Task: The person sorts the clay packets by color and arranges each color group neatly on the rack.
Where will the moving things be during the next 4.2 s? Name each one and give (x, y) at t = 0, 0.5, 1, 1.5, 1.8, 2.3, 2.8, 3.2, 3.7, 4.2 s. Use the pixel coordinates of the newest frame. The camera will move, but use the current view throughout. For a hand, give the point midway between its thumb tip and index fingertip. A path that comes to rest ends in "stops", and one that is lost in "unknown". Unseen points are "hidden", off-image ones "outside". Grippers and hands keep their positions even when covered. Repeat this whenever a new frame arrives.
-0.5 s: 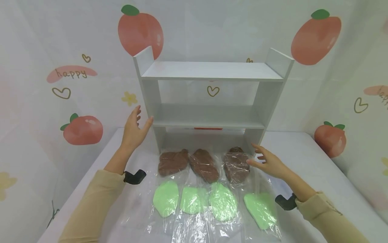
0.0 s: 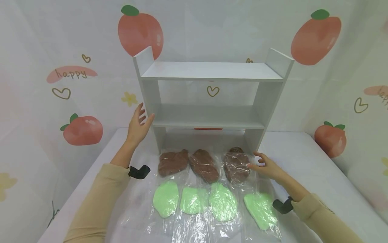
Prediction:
brown clay packet: (236, 166) (236, 166) (236, 166) (237, 167) (238, 165) (238, 162) (225, 159) (215, 149) (203, 127) (193, 95)
right hand: (250, 160) (245, 164) (243, 167) (243, 165) (244, 161) (244, 156) (234, 155) (225, 145) (215, 121) (205, 91)

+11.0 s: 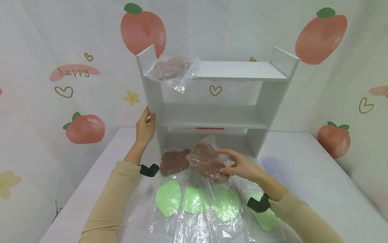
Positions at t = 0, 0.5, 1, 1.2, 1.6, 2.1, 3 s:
brown clay packet: (209, 163) (212, 160) (219, 145) (221, 140) (225, 124) (227, 96) (228, 67)
right hand: (217, 162) (220, 160) (230, 146) (233, 140) (238, 126) (242, 98) (240, 66)

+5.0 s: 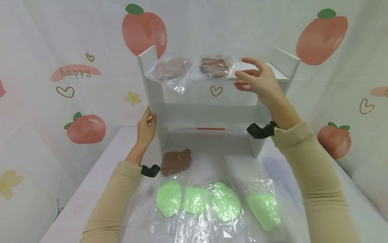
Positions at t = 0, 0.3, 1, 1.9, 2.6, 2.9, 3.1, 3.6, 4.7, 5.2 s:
brown clay packet: (176, 162) (176, 162) (176, 162) (176, 162) (176, 162) (176, 162) (176, 162) (177, 163) (180, 162) (184, 161)
right hand: (237, 65) (236, 73) (215, 126) (199, 156) (187, 163) (183, 163) (182, 164) (182, 165) (188, 161) (195, 160)

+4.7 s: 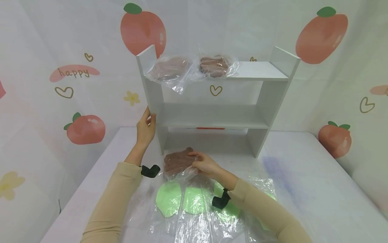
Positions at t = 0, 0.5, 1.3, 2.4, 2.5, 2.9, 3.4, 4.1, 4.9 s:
brown clay packet: (179, 162) (183, 161) (193, 156) (213, 133) (215, 130) (222, 122) (237, 104) (256, 71) (265, 56)
right hand: (188, 161) (195, 160) (204, 156) (230, 136) (233, 133) (242, 127) (259, 108) (277, 74) (282, 55)

